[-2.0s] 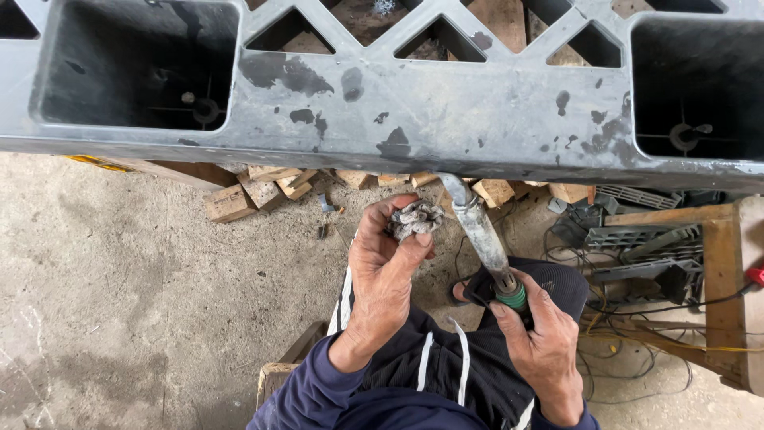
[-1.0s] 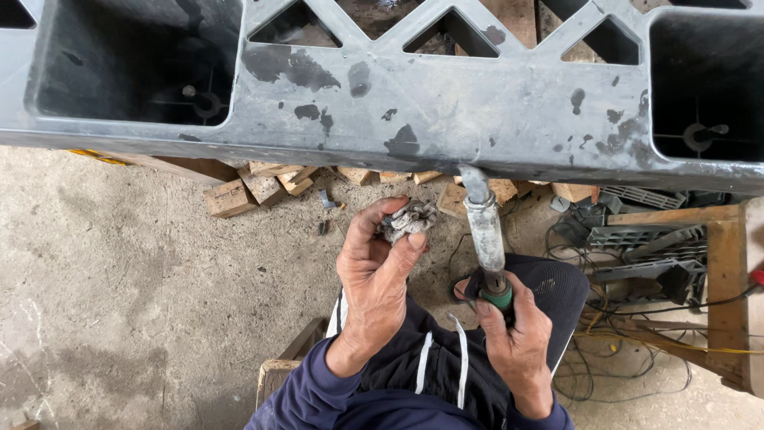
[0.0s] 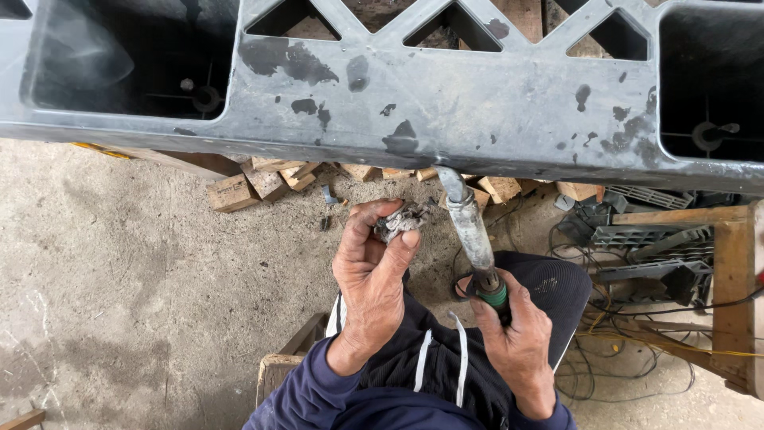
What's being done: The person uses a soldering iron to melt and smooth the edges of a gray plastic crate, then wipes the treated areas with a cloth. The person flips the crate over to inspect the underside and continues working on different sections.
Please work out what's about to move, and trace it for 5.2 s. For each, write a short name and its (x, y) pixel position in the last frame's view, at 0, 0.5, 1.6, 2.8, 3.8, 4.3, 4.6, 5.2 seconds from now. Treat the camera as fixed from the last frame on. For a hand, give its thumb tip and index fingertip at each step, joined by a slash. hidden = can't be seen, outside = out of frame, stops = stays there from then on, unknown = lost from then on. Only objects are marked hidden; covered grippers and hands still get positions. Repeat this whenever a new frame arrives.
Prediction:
gray plastic pallet: (403, 81) (403, 81) (403, 81) (403, 81) (551, 25) (519, 94) (495, 142) (574, 41)
green-handled soldering iron: (482, 268) (441, 255) (443, 261) (509, 296) (701, 322) (683, 285) (671, 269) (675, 251)
crumpled gray rag: (402, 220) (382, 224) (382, 228) (388, 206) (605, 184) (382, 339) (366, 342) (375, 260)
left hand: (412, 237)/(397, 210) (393, 242)/(376, 216) (388, 247)/(371, 218) (422, 195)/(394, 187) outside/(718, 184) (549, 316)/(528, 305) (522, 323)/(493, 324) (622, 261)/(559, 226)
right hand: (476, 295)/(487, 270) (434, 284)/(434, 260) (430, 290)/(446, 263) (478, 319)/(482, 295) (637, 338)/(624, 314) (631, 310)/(617, 291) (623, 299)/(605, 277) (623, 289)/(604, 268)

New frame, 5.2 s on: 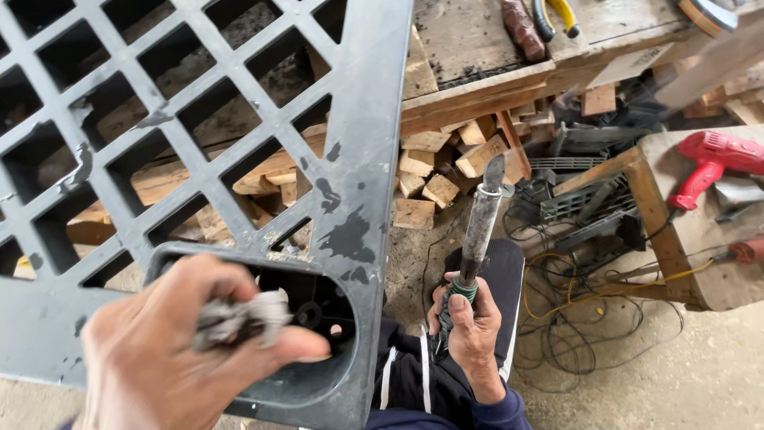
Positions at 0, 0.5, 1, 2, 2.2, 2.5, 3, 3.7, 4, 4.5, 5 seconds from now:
gray plastic pallet: (191, 167) outside outside (221, 70) (221, 70) (221, 70) (221, 70) (221, 70) outside outside (239, 6)
green-handled soldering iron: (470, 263) (561, 175) (715, 66) outside outside outside outside outside stops
crumpled gray rag: (242, 319) outside (431, 24) (577, 5) outside outside outside stops
left hand: (299, 319)/(242, 303) outside outside outside outside outside outside outside/(539, 4) (422, 60)/(407, 78) (394, 55)/(393, 63) outside/(495, 43)
right hand: (455, 300)/(448, 281) (555, 199)/(548, 181) outside/(741, 60) outside outside outside outside outside outside outside outside

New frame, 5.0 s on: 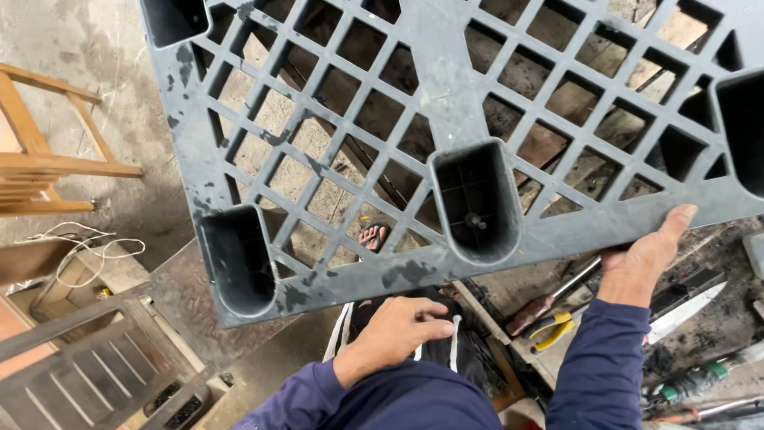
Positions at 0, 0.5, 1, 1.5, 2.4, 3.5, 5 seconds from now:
gray plastic pallet: (442, 107) (436, 75) (437, 75) (467, 75) (457, 42) (461, 139) (524, 182)
left hand: (444, 314)/(439, 299) (464, 162)/(425, 138) (456, 139)/(420, 129) (480, 116)/(441, 110) (487, 122)/(457, 128) (455, 156)/(425, 123) (654, 315)/(647, 293)
right hand: (692, 209)/(669, 194) (698, 213)/(676, 198) (697, 203)/(678, 199) (716, 224)/(709, 204) (688, 155)/(680, 148) (545, 355)/(521, 334) (680, 309)/(691, 292)

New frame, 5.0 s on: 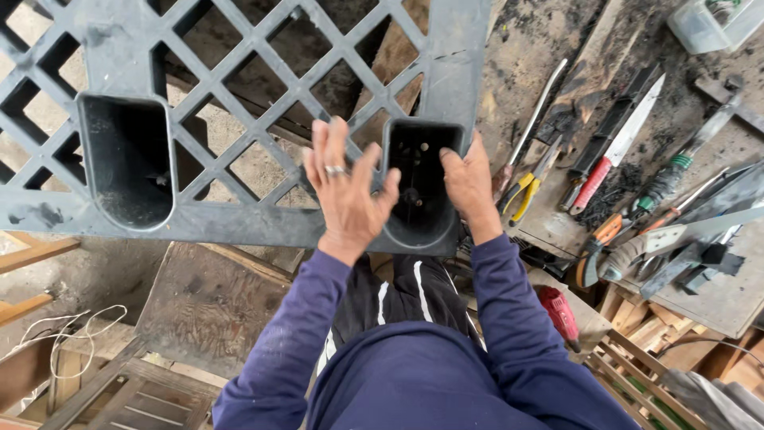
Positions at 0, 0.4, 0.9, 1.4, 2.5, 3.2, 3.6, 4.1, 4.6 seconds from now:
gray plastic pallet: (227, 102) (215, 105) (209, 134) (199, 165) (219, 199) (192, 143) (175, 41) outside outside
left hand: (397, 180)/(381, 162) (443, 164)/(420, 133) (436, 166)/(422, 133) (413, 237)/(386, 220) (407, 232)/(369, 194) (378, 156)/(330, 125) (367, 77)/(321, 76) (311, 62)/(270, 75) (314, 106)/(284, 111)
right hand: (445, 153)/(452, 130) (469, 112)/(451, 124) (448, 124)/(436, 134) (394, 79)/(392, 72) (356, 254)/(339, 244) (448, 109)/(445, 110) (456, 74)/(466, 59) (417, 74)/(442, 52) (409, 151)/(435, 119)

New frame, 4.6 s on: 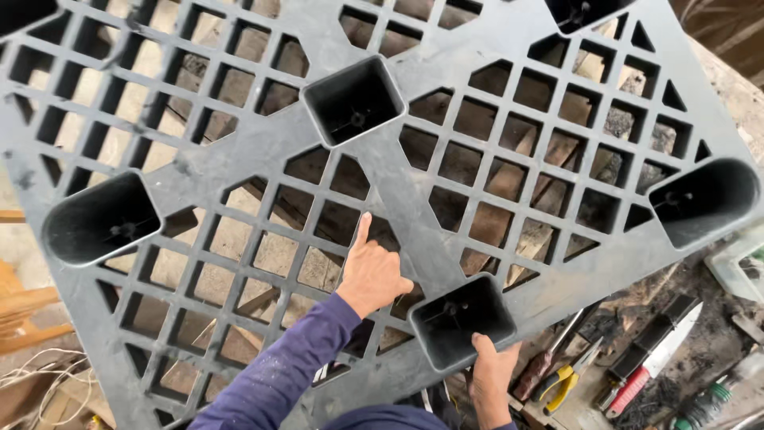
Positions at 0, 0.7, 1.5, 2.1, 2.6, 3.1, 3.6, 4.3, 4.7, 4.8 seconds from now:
gray plastic pallet: (352, 155) (399, 193) (487, 318) (481, 321) (517, 273) (528, 253) (532, 298) (389, 365) (372, 398) (372, 398)
left hand: (406, 277)/(380, 272) (426, 297)/(402, 278) (596, 421)/(627, 366) (569, 394)/(604, 342) (561, 397)/(609, 353) (554, 397)/(590, 346) outside/(586, 419) outside/(506, 425) outside outside
right hand: (476, 333)/(505, 309) (482, 361)/(508, 345) (569, 421)/(559, 391) (618, 371)/(594, 350) (598, 377)/(580, 352) (640, 362)/(615, 342) outside/(630, 421) (556, 420)/(512, 399) outside outside

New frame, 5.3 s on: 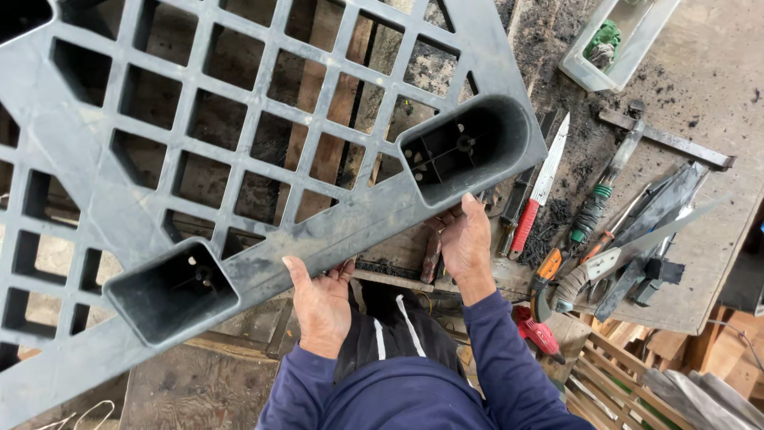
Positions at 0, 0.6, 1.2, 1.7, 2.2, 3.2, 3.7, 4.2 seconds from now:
gray plastic pallet: (221, 143) (250, 98) (288, 88) (294, 76) (276, 99) (161, 98) (169, 111) (92, 136)
left hand: (284, 263)/(309, 242) (269, 258)/(283, 247) (233, 230)/(230, 222) (238, 215)/(243, 228) (234, 217)/(234, 230) (115, 216)/(135, 195) (4, 264)/(60, 199) outside
right hand: (469, 194)/(452, 188) (463, 218)/(446, 211) (549, 192)/(562, 166) (519, 144)/(504, 138) (466, 171)/(485, 139) (298, 216)/(301, 193) (311, 222)/(314, 199) (204, 329)/(207, 304)

